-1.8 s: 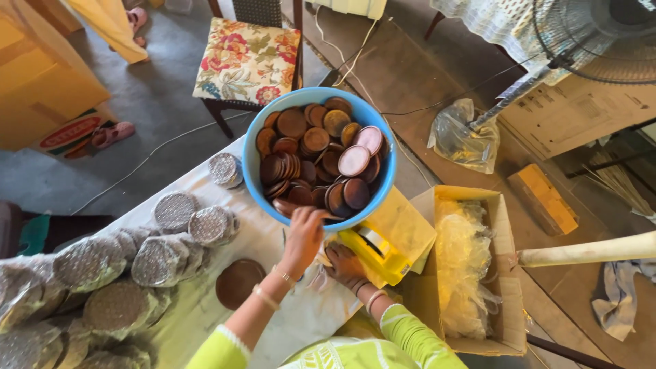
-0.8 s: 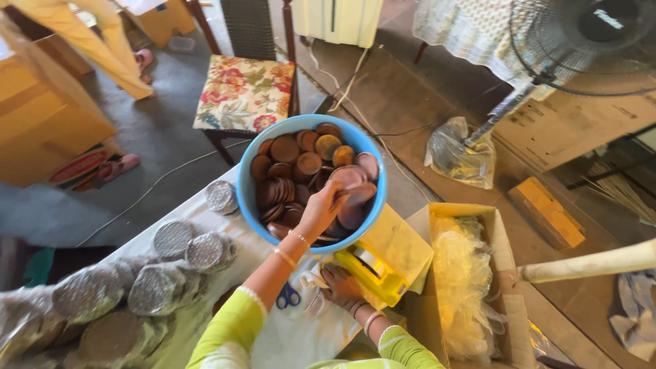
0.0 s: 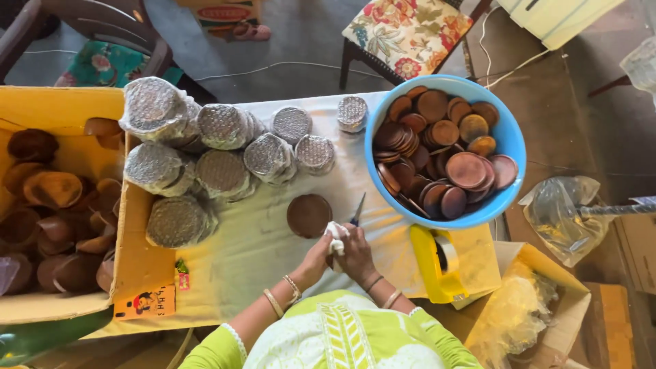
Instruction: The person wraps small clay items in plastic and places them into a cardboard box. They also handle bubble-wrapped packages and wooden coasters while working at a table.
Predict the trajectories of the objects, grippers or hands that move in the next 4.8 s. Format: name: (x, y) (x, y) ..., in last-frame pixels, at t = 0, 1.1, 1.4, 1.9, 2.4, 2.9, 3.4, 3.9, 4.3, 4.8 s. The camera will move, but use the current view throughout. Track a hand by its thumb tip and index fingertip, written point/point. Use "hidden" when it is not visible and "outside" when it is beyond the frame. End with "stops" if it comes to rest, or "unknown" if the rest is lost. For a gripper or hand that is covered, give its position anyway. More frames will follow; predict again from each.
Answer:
round brown coaster: (330, 251) (327, 221) (327, 212) (328, 225) (315, 218) (317, 218) (306, 220) stops
white wiping cloth: (335, 239) (344, 225) (345, 224) (345, 233) (379, 236) (382, 238) (380, 241) (452, 231) (477, 198) (490, 194)
left hand: (328, 231)/(343, 232) (311, 206)/(312, 208) (306, 206)/(309, 211) (307, 215)/(309, 216) (300, 203)/(298, 201) (302, 212)/(304, 199) (315, 230)/(314, 217) (333, 247)/(340, 239) (338, 249)/(345, 240) (334, 246)/(339, 238)
right hand: (333, 245)/(338, 227) (332, 232)/(332, 224) (325, 233)/(325, 224) (331, 247)/(330, 239) (370, 240)/(378, 233) (374, 239)/(379, 234) (398, 233)/(385, 232) (465, 213)/(466, 208) (496, 173)/(505, 170) (501, 171)/(511, 178)

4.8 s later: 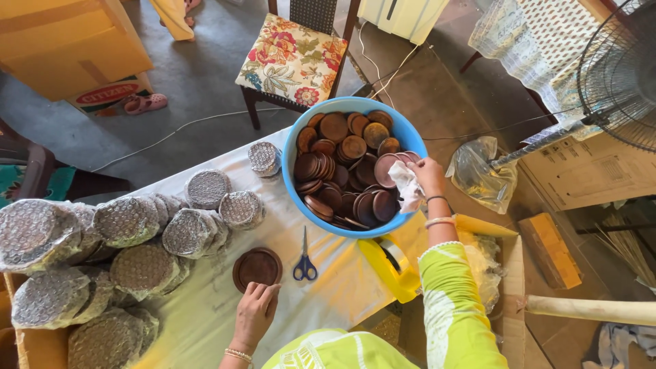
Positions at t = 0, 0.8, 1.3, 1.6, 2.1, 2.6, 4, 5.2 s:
round brown coaster: (390, 170) (282, 277) (252, 286) (248, 289) (241, 270) (241, 265) (253, 267) (241, 273)
round brown coaster: hidden (360, 179) (360, 179) (360, 179) (360, 179) (360, 179) (360, 179) (382, 179)
white wiping cloth: (406, 186) (309, 281) (229, 295) (224, 272) (241, 259) (259, 278) (329, 259) (335, 257)
left hand: (276, 295)/(279, 285) (264, 270)/(284, 243) (222, 272)/(249, 249) (219, 279)/(239, 255) (225, 270)/(231, 255) (217, 273)/(224, 268) (242, 276)/(244, 266) (372, 180)/(377, 175)
right hand: (407, 163)/(418, 166) (294, 256)/(298, 256) (236, 290)/(226, 267) (236, 273)/(229, 257) (247, 266)/(243, 245) (262, 273)/(253, 267) (328, 265)/(332, 255) (337, 265)/(342, 257)

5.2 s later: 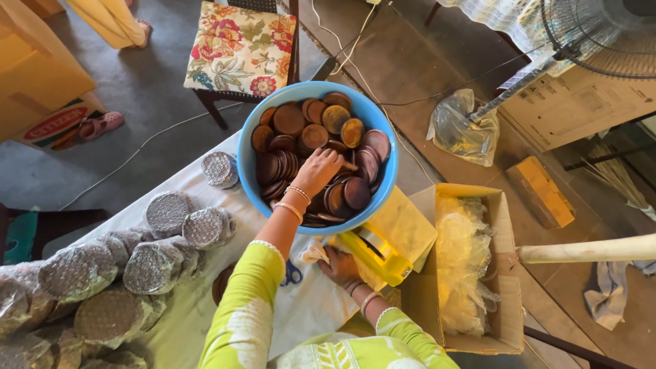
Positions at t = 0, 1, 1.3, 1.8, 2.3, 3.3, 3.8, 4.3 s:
round brown coaster: (343, 164) (235, 297) (236, 287) (238, 289) (240, 289) (234, 280) (233, 280) (225, 290)
white wiping cloth: (315, 252) (230, 304) (237, 270) (249, 283) (253, 291) (316, 274) (308, 273) (309, 271)
left hand: (335, 167)/(339, 161) (209, 297)/(225, 273) (223, 297)/(236, 280) (222, 286)/(230, 285) (213, 298)/(222, 291) (210, 280)/(210, 277) (217, 295)/(208, 279) (226, 269)/(227, 257)
right hand: (318, 259)/(322, 250) (234, 308)/(218, 287) (233, 260)/(235, 254) (247, 279)/(247, 269) (252, 287)/(250, 280) (314, 267)/(319, 259) (306, 268)/(312, 257) (310, 266)/(312, 251)

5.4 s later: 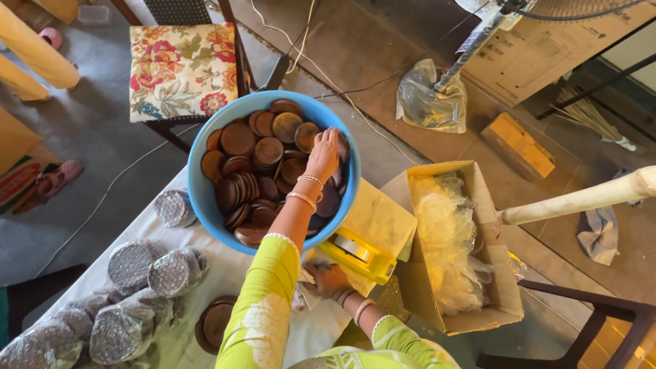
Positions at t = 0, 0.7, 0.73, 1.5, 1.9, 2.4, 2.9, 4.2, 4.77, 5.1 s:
round brown coaster: (337, 147) (276, 216) (275, 226) (194, 333) (202, 342) (198, 328) (206, 326) (216, 326) (210, 331) (210, 331)
white wiping cloth: (305, 282) (298, 278) (297, 278) (194, 359) (211, 313) (220, 318) (239, 338) (305, 299) (299, 305) (226, 328)
left hand: (335, 152)/(338, 129) (254, 213)/(258, 210) (250, 222)/(257, 217) (177, 343)/(200, 314) (180, 362)/(192, 328) (193, 335)/(201, 314) (181, 343)/(183, 336) (222, 342)/(194, 321) (204, 364)/(196, 355) (223, 361)/(217, 347)
right hand: (301, 283)/(305, 266) (299, 279)/(300, 257) (299, 279)/(299, 258) (195, 356)/(166, 346) (202, 308)/(202, 302) (209, 319)/(207, 307) (230, 335)/(225, 319) (296, 294)/(294, 281) (292, 297)/(287, 283) (229, 321)/(210, 312)

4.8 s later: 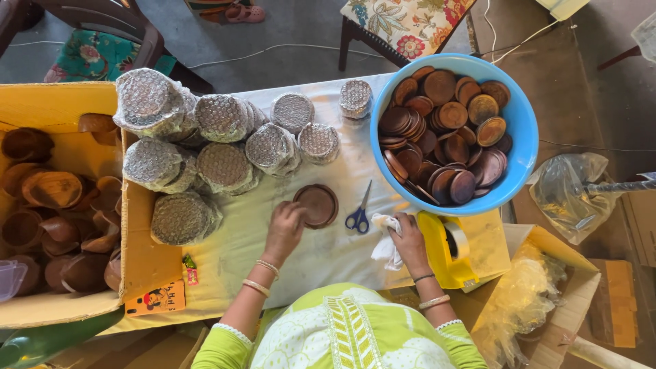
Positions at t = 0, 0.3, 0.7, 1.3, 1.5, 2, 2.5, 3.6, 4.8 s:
white wiping cloth: (387, 240) (344, 208) (323, 187) (327, 190) (336, 196) (381, 189) (382, 188) (406, 215) (406, 215)
left hand: (302, 218)/(303, 208) (309, 229)/(313, 216) (307, 228)/(310, 224) (307, 228)/(310, 226) (308, 228)/(310, 227) (312, 227)/(310, 226) (315, 231)/(315, 220) (328, 255)/(339, 244) (330, 267)/(339, 261)
right hand: (389, 230)/(395, 217) (350, 204)/(349, 186) (315, 219)/(301, 205) (316, 222)/(306, 205) (336, 224)/(320, 213) (392, 219)/(389, 206) (391, 207)/(402, 188) (397, 267)/(392, 257) (496, 363)/(496, 367)

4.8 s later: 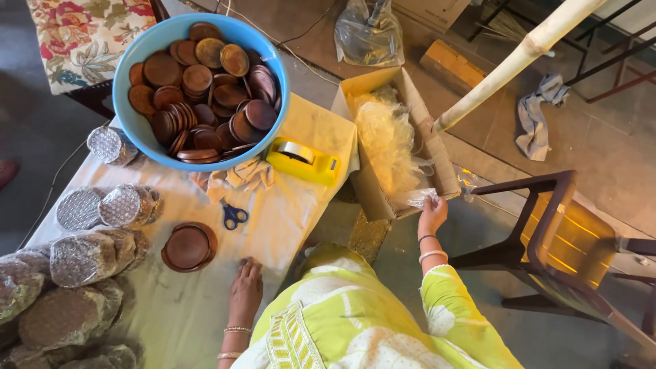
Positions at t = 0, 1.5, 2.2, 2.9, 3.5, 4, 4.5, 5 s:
clear bubble wrap sheet: hidden (374, 147) (378, 156) (370, 160) (372, 178) (368, 177) (306, 224) (254, 244)
small clear plastic scrap: (421, 198) (262, 74) stops
left hand: (258, 276)/(259, 265) (295, 234)/(296, 225) (375, 185)/(374, 171) (368, 182)/(367, 178) (361, 195)/(359, 193) (354, 199)/(356, 195) (294, 195)/(298, 193) (237, 209)/(240, 203)
right hand: (427, 194)/(431, 197) (404, 147)/(404, 146) (384, 163)/(386, 167) (376, 153)/(376, 146) (393, 157)/(389, 151) (374, 165)/(372, 156) (388, 156)/(387, 146) (360, 176)/(362, 164)

